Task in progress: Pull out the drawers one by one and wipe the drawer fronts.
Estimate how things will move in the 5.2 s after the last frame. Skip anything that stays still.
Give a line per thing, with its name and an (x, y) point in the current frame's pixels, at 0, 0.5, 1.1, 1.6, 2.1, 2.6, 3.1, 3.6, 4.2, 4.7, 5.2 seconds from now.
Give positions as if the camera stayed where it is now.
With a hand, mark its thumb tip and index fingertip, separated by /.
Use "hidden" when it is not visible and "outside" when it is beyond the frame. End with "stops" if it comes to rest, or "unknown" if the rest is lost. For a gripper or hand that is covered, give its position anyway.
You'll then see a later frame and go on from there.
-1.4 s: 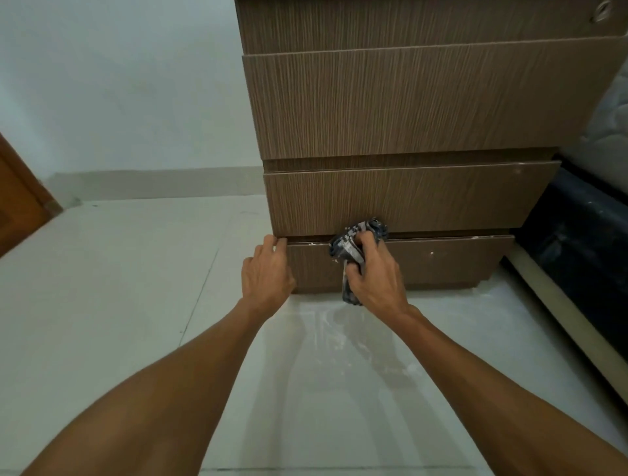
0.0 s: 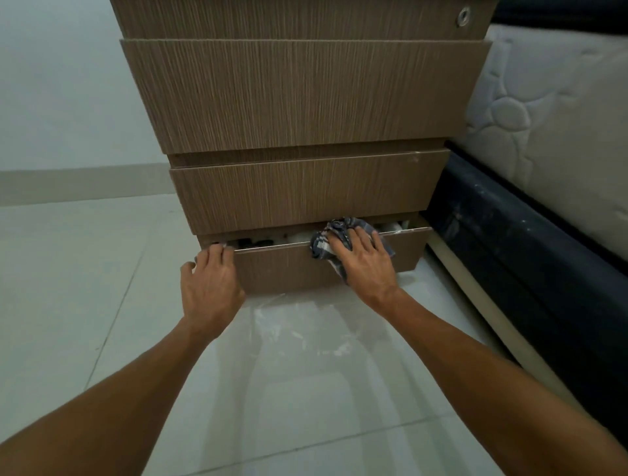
dark plaid rag: (339, 241) (416, 231) (369, 249) (262, 269) (224, 288) (330, 276) (406, 267) (393, 258) (343, 234) (263, 243) (294, 299)
brown wood-grain drawer: (316, 265) (311, 264) (313, 264) (322, 262) (323, 262) (316, 264) (318, 262) (314, 253) stops
left hand: (231, 289)/(226, 254) (255, 285)/(253, 255) (259, 238)/(248, 255) (256, 225)/(248, 247) (264, 227)/(251, 248) (265, 245)/(255, 254) (257, 292)/(270, 246) (261, 281)/(271, 234) (256, 272)/(258, 233) (209, 262)/(216, 238) (243, 285)/(256, 257)
right hand: (337, 265)/(335, 234) (418, 259)/(416, 222) (370, 238)/(390, 243) (263, 260)/(270, 261) (234, 279)/(220, 269) (334, 272)/(332, 267) (410, 262)/(421, 260) (395, 257)/(411, 248) (329, 252)/(338, 220) (254, 267)/(252, 231) (294, 292)/(285, 273)

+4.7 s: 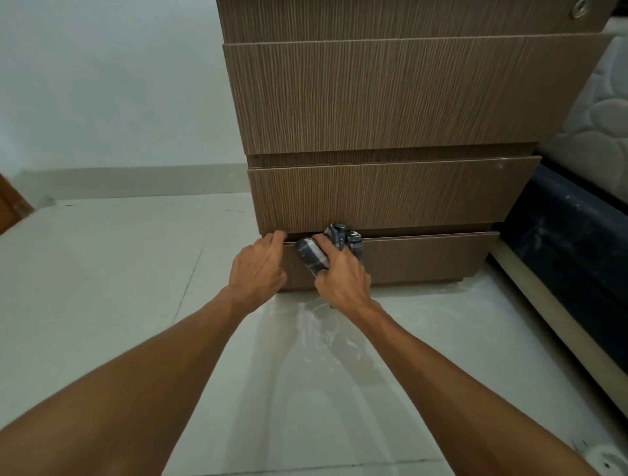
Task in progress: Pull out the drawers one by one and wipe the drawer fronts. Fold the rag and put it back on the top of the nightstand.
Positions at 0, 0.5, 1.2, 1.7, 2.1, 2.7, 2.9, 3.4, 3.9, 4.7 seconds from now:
dark plaid rag: (329, 246) (356, 306) (430, 296) (418, 279) (357, 286) (270, 313) (248, 304) outside hidden outside
left hand: (276, 262)/(283, 239) (306, 287)/(320, 260) (294, 294)/(316, 257) (277, 292)/(307, 259) (274, 289)/(304, 258) (240, 322)/(237, 286) (198, 295)/(212, 302) outside unknown
right hand: (318, 270)/(317, 234) (356, 299)/(347, 279) (442, 270)/(432, 277) (407, 277)/(410, 272) (344, 291)/(351, 279) (273, 323)/(268, 304) (264, 320)/(249, 305) outside unknown

